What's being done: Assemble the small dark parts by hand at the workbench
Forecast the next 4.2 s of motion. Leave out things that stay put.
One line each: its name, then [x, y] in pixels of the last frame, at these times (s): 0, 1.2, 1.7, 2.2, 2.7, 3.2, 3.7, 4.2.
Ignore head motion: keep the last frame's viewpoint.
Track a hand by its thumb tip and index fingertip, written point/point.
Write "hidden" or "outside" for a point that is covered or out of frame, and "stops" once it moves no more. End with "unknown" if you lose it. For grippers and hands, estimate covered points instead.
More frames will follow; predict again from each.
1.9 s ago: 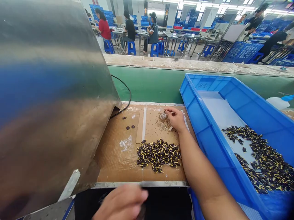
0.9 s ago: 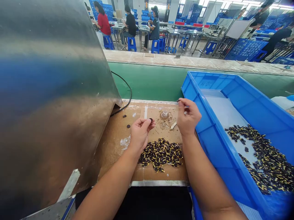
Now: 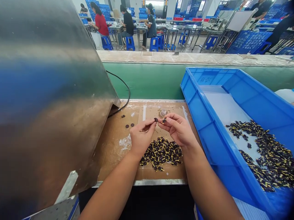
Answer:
dark round disc: [156, 120] [152, 118] [152, 119] [151, 119] [150, 119] [148, 119] [147, 121] [150, 121]
small black and yellow part: [164, 121] [171, 115] [162, 121] [156, 126] [158, 126] [158, 124] [155, 124] [155, 122]
left hand: [156, 124]/[155, 121] [152, 120]/[153, 120] [154, 120]/[152, 117] [153, 121]/[151, 119] [153, 121]/[150, 118] [148, 120]/[147, 120] [147, 122]/[147, 121] [151, 123]/[149, 120]
right hand: [167, 118]/[167, 118] [172, 113]/[172, 113] [164, 119]/[163, 119] [157, 124]/[157, 123] [160, 123]/[160, 123] [160, 122]/[159, 120] [157, 128]/[156, 121] [156, 127]/[156, 121]

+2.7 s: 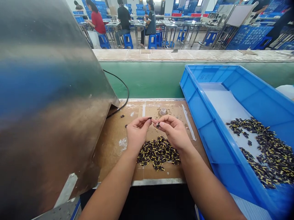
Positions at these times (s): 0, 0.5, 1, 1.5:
right hand: [160, 123]/[159, 123] [160, 122]/[158, 120] [156, 128]/[155, 121] [156, 127]/[156, 121]

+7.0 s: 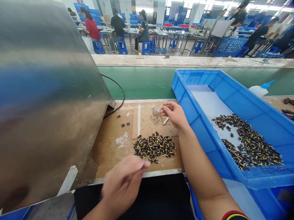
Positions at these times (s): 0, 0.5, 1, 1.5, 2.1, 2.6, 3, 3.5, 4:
dark round disc: [143, 167] [151, 112] [145, 115] [145, 115] [145, 115] [147, 115] [145, 113] [141, 112] [143, 113]
small black and yellow part: [161, 109] [163, 104] [157, 106] [157, 107] [162, 105] [152, 116] [149, 114] [148, 113] [146, 113]
left hand: [140, 168]/[137, 163] [153, 113]/[149, 108] [146, 115]/[145, 114] [146, 115]/[145, 114] [146, 114]/[145, 114] [149, 116]/[148, 114] [147, 115]/[143, 115] [142, 113]/[141, 112] [142, 115]/[141, 113]
right hand: [162, 107]/[163, 106] [164, 105]/[163, 102] [160, 106]/[156, 105] [159, 107]/[156, 106] [166, 104]/[164, 104] [154, 112]/[153, 113] [151, 114]/[151, 114] [150, 115]/[149, 112] [149, 117]/[147, 113]

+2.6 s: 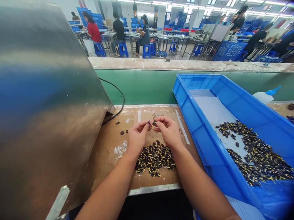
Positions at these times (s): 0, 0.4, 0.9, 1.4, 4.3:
dark round disc: [149, 123] [147, 121] [143, 121] [144, 122] hidden
small black and yellow part: [154, 124] [151, 122] [150, 122] [148, 122] hidden
left hand: [151, 124]/[150, 122] [149, 124]/[144, 122] [143, 122]/[142, 120] [144, 124]/[142, 121] unknown
right hand: [156, 121]/[155, 121] [153, 123]/[153, 121] [152, 125]/[151, 121] [151, 127]/[149, 122] unknown

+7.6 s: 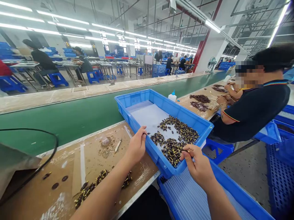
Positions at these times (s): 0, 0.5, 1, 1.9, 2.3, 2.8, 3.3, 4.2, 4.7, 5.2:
dark round disc: hidden hidden [67, 151] [77, 160] [77, 161] [77, 161] [73, 162] [66, 166] stops
small black and yellow part: [185, 151] [190, 153] [136, 186] [103, 137] [102, 138] [100, 134] [100, 137] [73, 166] stops
large blue plastic bin: [161, 125] [166, 127] [160, 124] stops
left hand: [145, 134]/[147, 136] [149, 136]/[152, 137] [69, 154]/[71, 147] [76, 161]/[81, 158] [76, 162]/[79, 158] [74, 163]/[78, 159] [71, 163]/[76, 162] [63, 168]/[66, 167] stops
right hand: [185, 153]/[183, 150] [188, 155]/[188, 150] [131, 184]/[129, 179] [104, 137]/[103, 136] [104, 137]/[101, 137] [103, 134]/[101, 132] [102, 137]/[103, 135] [77, 169]/[74, 165] stops

